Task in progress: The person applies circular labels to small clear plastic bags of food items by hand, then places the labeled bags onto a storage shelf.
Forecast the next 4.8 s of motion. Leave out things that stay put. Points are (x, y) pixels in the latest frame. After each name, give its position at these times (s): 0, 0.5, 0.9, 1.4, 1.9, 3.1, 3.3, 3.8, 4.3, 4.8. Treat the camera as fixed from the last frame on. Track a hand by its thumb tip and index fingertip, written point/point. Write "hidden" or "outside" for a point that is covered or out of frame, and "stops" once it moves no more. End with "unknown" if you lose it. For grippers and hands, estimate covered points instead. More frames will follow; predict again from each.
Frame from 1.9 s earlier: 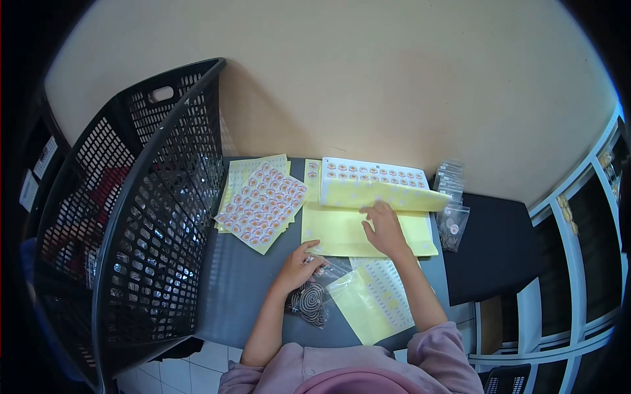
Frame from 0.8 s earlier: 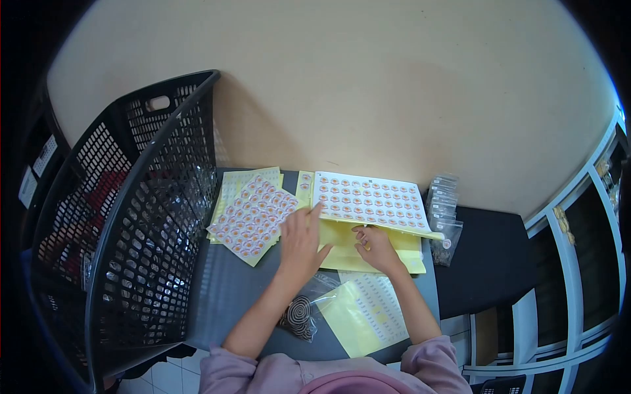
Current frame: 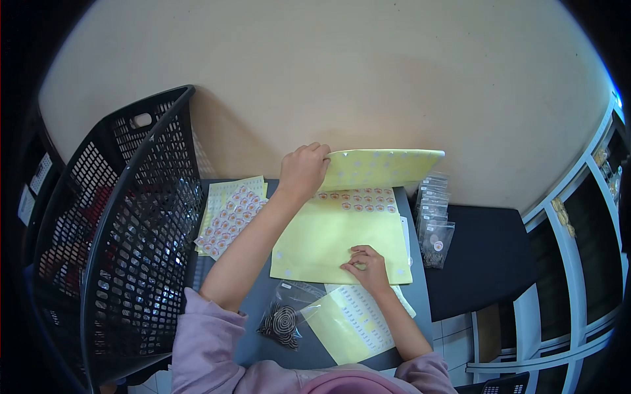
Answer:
large white sheet of round stickers: (375, 165) (366, 172) (364, 174) (365, 171) (366, 173) (361, 198) (353, 220) stops
clear bag of spiral snacks: (286, 317) (286, 317) (286, 317) (286, 317) (286, 317) (286, 317) (286, 317) (286, 317) (292, 314) (298, 304)
round logo sticker: hidden hidden (347, 203) (346, 205) (348, 204) (345, 260) (357, 290) (345, 279) (345, 295) (298, 306)
left hand: (326, 161)/(324, 157) (303, 176)/(300, 174) (297, 181)/(293, 179) (296, 181)/(292, 178) (296, 182)/(293, 179) (312, 207)/(311, 204) (314, 248)/(316, 240) (279, 312)/(256, 287) (284, 316)/(281, 303) (296, 316)/(289, 292)
right hand: (344, 267)/(350, 264) (346, 258)/(352, 259) (349, 206)/(349, 197) (345, 205)/(347, 203) (350, 204)/(350, 204) (357, 279)/(362, 276) (363, 308)/(368, 306) (351, 303)/(350, 286) (345, 297)/(346, 294) (304, 306)/(305, 303)

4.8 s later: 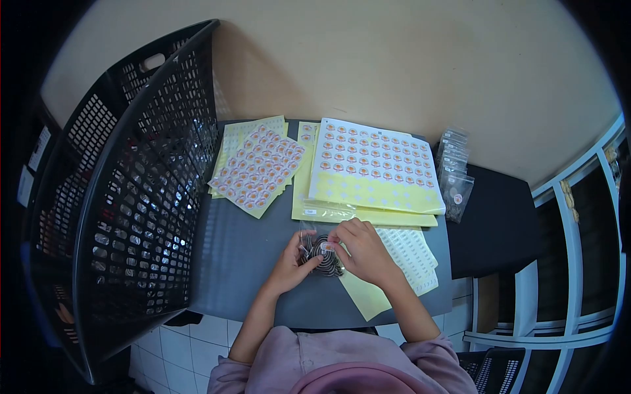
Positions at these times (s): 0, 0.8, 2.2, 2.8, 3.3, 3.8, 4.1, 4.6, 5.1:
clear bag of spiral snacks: (323, 246) (321, 247) (411, 253) (461, 215) (458, 207) stops
round logo sticker: (327, 246) (326, 249) (414, 258) (461, 219) (458, 210) stops
left hand: (321, 259)/(315, 232) (322, 261)/(316, 234) (404, 263)/(397, 237) (315, 272)/(300, 256) (322, 268)/(311, 254) (254, 312)/(264, 311) outside unknown
right hand: (334, 246)/(336, 242) (329, 256)/(333, 240) (409, 275)/(420, 246) (458, 230)/(460, 222) (455, 223)/(463, 215) (480, 232)/(477, 232) (397, 249)/(397, 248) (230, 282)/(224, 273) (246, 261)/(243, 256)

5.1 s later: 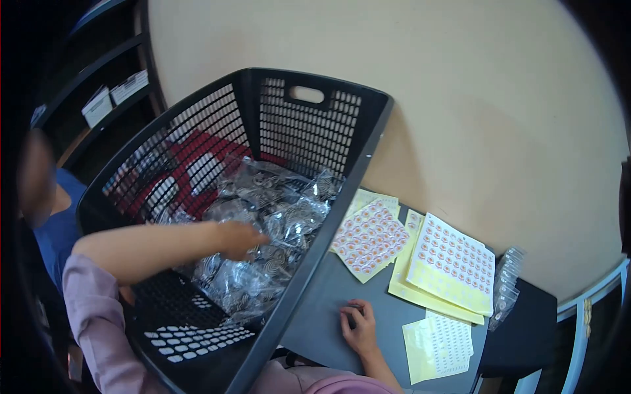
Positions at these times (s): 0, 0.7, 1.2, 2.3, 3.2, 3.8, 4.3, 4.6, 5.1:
large white sheet of round stickers: (454, 263) (454, 263) (454, 263) (459, 253) (466, 248) (457, 264) stops
large yellow sheet with few stickers: (434, 303) (434, 303) (434, 303) (461, 270) (480, 269) (451, 305) stops
clear bag of dark snacks: hidden (256, 191) (473, 225) (389, 332) stops
small sheet of pink stickers: (369, 237) (369, 237) (369, 237) (369, 237) (369, 237) (368, 232) (356, 217) (358, 222) (341, 213)
yellow sheet with faint small labels: (368, 200) (368, 200) (368, 200) (368, 200) (368, 200) (368, 200) (368, 200) (388, 221) (358, 215)
bunch of empty yellow backing sheets: hidden hidden hidden (372, 252) (372, 252) (372, 252) (372, 252) (375, 247) (369, 232)
left hand: (252, 261)/(268, 241) (258, 177)/(261, 173) (535, 149)/(522, 129) (424, 307)/(426, 297) (442, 279)/(438, 276) (386, 282)/(384, 265) (359, 245)/(354, 242) (368, 248)/(365, 243) (346, 242)/(341, 240)
right hand: (344, 314)/(345, 310) (347, 317)/(348, 311) (427, 353)/(432, 347) (477, 280)/(478, 277) (486, 268)/(485, 261) (443, 308)/(447, 299) (387, 255)/(400, 255) (389, 247)/(395, 249) (383, 234)/(393, 235)

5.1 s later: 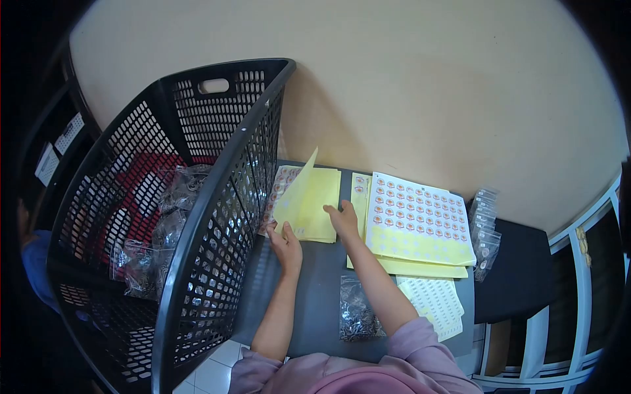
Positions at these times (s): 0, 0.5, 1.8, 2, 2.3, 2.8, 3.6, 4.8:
small sheet of pink stickers: (279, 195) (278, 185) (283, 190) (293, 194) (281, 199) (278, 181) (297, 202) (297, 202)
yellow sheet with faint small labels: (297, 192) (288, 191) (295, 186) (318, 190) (304, 188) (291, 190) (330, 216) (330, 216)
bunch of empty yellow backing sheets: (317, 207) (316, 202) (321, 202) (328, 208) (325, 211) (325, 208) (438, 235) outside
left hand: (285, 225)/(281, 223) (282, 224)/(276, 221) (283, 226)/(277, 222) (301, 226)/(296, 220) (298, 226)/(289, 218) (285, 225)/(271, 219) (349, 248)/(326, 214) outside/(520, 376)
right hand: (326, 206)/(339, 204) (317, 204)/(332, 196) (352, 210)/(362, 195) (327, 202)/(331, 194) (332, 194)/(342, 190) (337, 206)/(347, 207) (466, 266)/(474, 244) outside

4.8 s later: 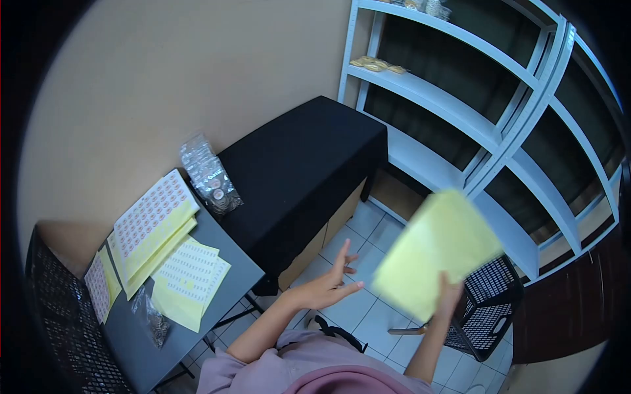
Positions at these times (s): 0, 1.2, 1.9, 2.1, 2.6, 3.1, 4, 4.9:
clear bag of dark snacks: (151, 315) (151, 315) (155, 320) (156, 328) (146, 316) (148, 312) (145, 305) (142, 305)
bunch of empty yellow backing sheets: (437, 254) (442, 299) stops
left hand: (359, 282)/(347, 242) (177, 284)/(181, 277) (159, 331)/(130, 323) (145, 325)/(126, 311) (131, 305)/(118, 290) (135, 301)/(117, 291) (120, 306)/(108, 284) (125, 304)/(106, 281)
right hand: (441, 273)/(453, 262) (433, 269)/(442, 263) (146, 303)/(147, 288) (141, 305)/(141, 303) (132, 304)/(132, 301) (135, 299)/(137, 298) (138, 291)/(138, 293) (136, 300)/(133, 296)

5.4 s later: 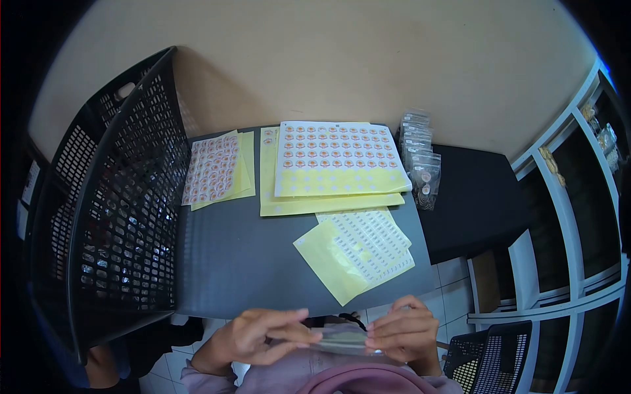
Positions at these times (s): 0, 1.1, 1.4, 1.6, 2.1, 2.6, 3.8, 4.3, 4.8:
clear bag of dark snacks: (341, 342) (286, 267) (286, 267) (286, 267) (286, 267) (286, 267) (371, 245) (377, 244) (372, 238)
yellow sheet of small white labels: (351, 260) (351, 260) (352, 254) (352, 253) (362, 252) (342, 240) stops
left hand: (307, 342)/(305, 310) (317, 240)/(301, 227) (327, 251)/(317, 236) (332, 248)/(331, 226) (331, 252)/(334, 221) (326, 241)/(302, 207) (362, 259)/(362, 239) (370, 262)/(369, 240) (361, 262)/(353, 236)
right hand: (364, 345)/(367, 342) (337, 249)/(352, 227) (355, 247)/(358, 232) (347, 247)/(351, 236) (342, 239)/(346, 236) (359, 233)/(360, 232) (372, 260)/(376, 264) (370, 255)/(375, 259) (354, 262)/(356, 247)

